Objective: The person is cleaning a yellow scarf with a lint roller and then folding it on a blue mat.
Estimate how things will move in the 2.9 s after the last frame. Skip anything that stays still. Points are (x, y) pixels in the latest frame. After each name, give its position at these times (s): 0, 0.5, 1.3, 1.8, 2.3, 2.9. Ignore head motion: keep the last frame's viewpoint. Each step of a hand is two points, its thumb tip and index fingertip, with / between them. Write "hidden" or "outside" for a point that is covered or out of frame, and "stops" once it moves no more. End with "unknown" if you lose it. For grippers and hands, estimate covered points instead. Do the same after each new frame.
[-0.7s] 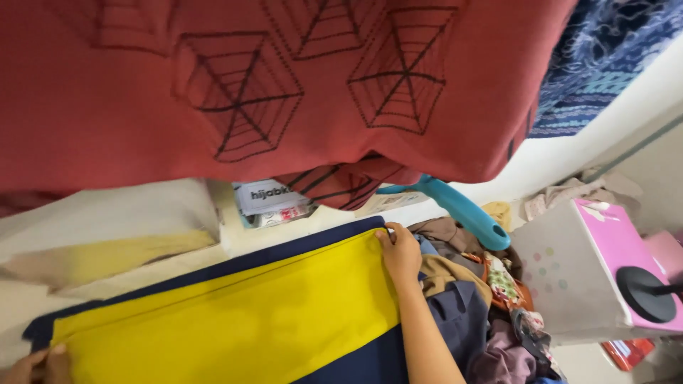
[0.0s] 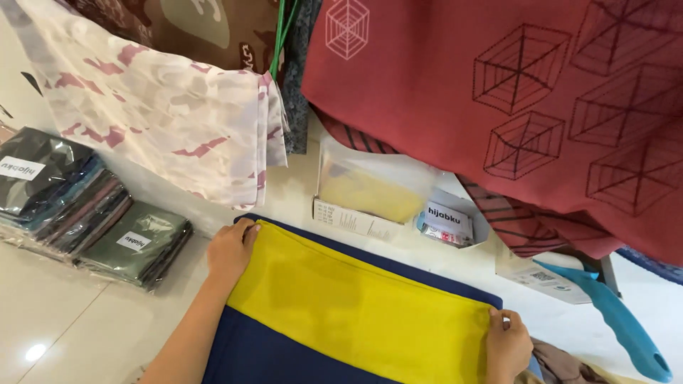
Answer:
yellow scarf: (357, 313) (355, 307) outside (338, 353) (329, 362) (332, 358)
left hand: (255, 229)/(251, 227) (253, 231)/(250, 223) (132, 300)/(128, 288) (215, 268)/(216, 265) (230, 280)/(213, 263) (262, 327)/(262, 286)
right hand: (496, 313)/(499, 321) (500, 317)/(499, 320) outside (516, 346)/(518, 354) (481, 346)/(510, 349) outside/(464, 354)

